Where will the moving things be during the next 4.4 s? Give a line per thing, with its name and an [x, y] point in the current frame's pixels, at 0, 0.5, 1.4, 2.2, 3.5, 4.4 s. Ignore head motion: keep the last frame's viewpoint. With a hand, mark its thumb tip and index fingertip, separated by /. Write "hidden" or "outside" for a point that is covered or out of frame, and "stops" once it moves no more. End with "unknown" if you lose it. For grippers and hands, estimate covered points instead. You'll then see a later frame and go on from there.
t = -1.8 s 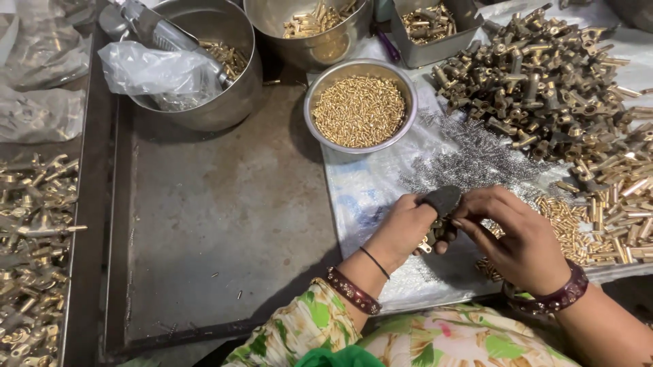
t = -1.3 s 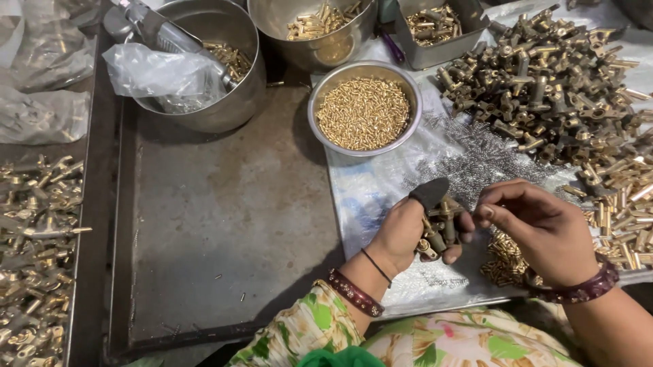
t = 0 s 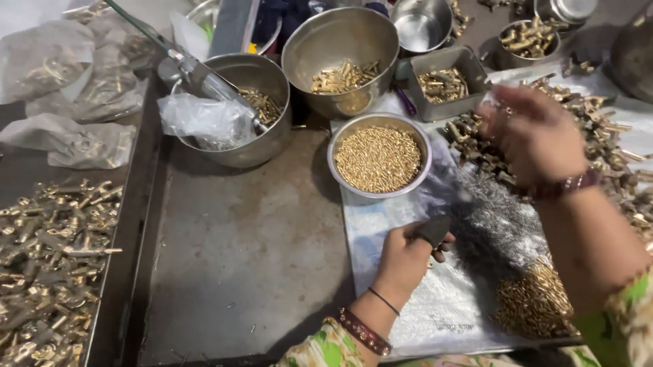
bunch of brass fittings: [437, 248] [433, 253] [458, 275] [456, 268] [329, 229] [293, 250]
left hand: [439, 227]/[449, 238] [438, 220]/[452, 242] [453, 236]/[477, 261] [452, 233]/[473, 257] [343, 237]/[336, 221] [381, 258]/[378, 228]
right hand: [502, 120]/[503, 91] [593, 236]/[585, 226] [552, 272]/[548, 257] [553, 266]/[558, 251] [603, 244]/[613, 232] [433, 273]/[425, 259]

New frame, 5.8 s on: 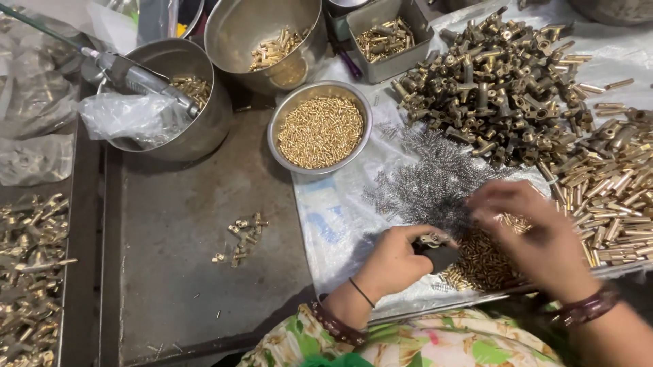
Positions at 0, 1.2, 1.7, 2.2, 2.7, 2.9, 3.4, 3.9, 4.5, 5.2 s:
bunch of brass fittings: [433, 242] [433, 241] [436, 242] [413, 251] [408, 239] [411, 236] [419, 252] [417, 247] [422, 241] [427, 238]
left hand: [438, 260]/[450, 243] [437, 260]/[436, 241] [442, 261]/[449, 255] [422, 224]/[434, 246] [406, 205]/[421, 244] [407, 208]/[424, 239] [419, 224]/[430, 245] [419, 232]/[436, 230] [424, 256]/[432, 238] [426, 257]/[433, 232]
right hand: [486, 217]/[481, 203] [456, 231]/[450, 223] [459, 238]/[451, 227] [502, 210]/[497, 196] [486, 211]/[483, 196] [462, 228]/[459, 213] [436, 248]/[439, 236] [561, 162]/[567, 153] [493, 204]/[492, 193] [460, 226]/[454, 215]

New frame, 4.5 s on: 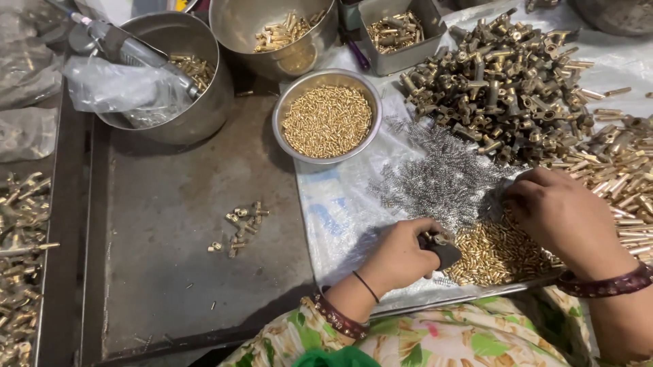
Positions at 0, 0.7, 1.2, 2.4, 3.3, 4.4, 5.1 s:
bunch of brass fittings: [437, 240] [442, 237] [446, 251] [435, 257] [418, 241] [421, 248] [421, 254]
left hand: [438, 255]/[447, 237] [441, 256]/[448, 231] [441, 269]/[455, 256] [448, 238]/[461, 243] [427, 204]/[436, 233] [429, 210]/[441, 233] [429, 223]/[446, 231]
right hand: [510, 207]/[510, 195] [480, 226]/[475, 214] [564, 174]/[573, 169] [481, 230]/[475, 212] [507, 213]/[510, 203] [447, 243]/[448, 227] [528, 171]/[533, 161]

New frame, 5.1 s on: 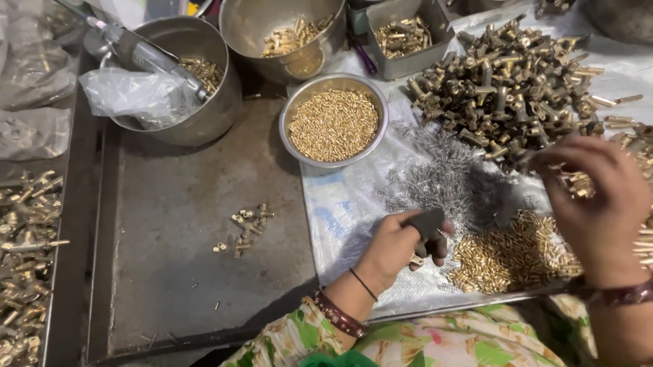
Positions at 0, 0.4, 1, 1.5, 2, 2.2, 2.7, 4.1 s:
bunch of brass fittings: [421, 255] [415, 239] [437, 238] [429, 233] [440, 240] [441, 243] [436, 238] [420, 255]
left hand: [430, 224]/[447, 232] [424, 214]/[436, 208] [455, 252]/[455, 234] [448, 249]/[461, 232] [446, 256]/[454, 245] [452, 258]/[460, 246] [441, 254]/[453, 239] [434, 233]/[452, 237]
right hand: [530, 172]/[535, 162] [517, 214]/[513, 197] [492, 238]/[485, 220] [548, 185]/[547, 177] [594, 177]/[598, 174] [571, 177]/[579, 168] [517, 216]/[510, 203] [535, 207]/[528, 191]

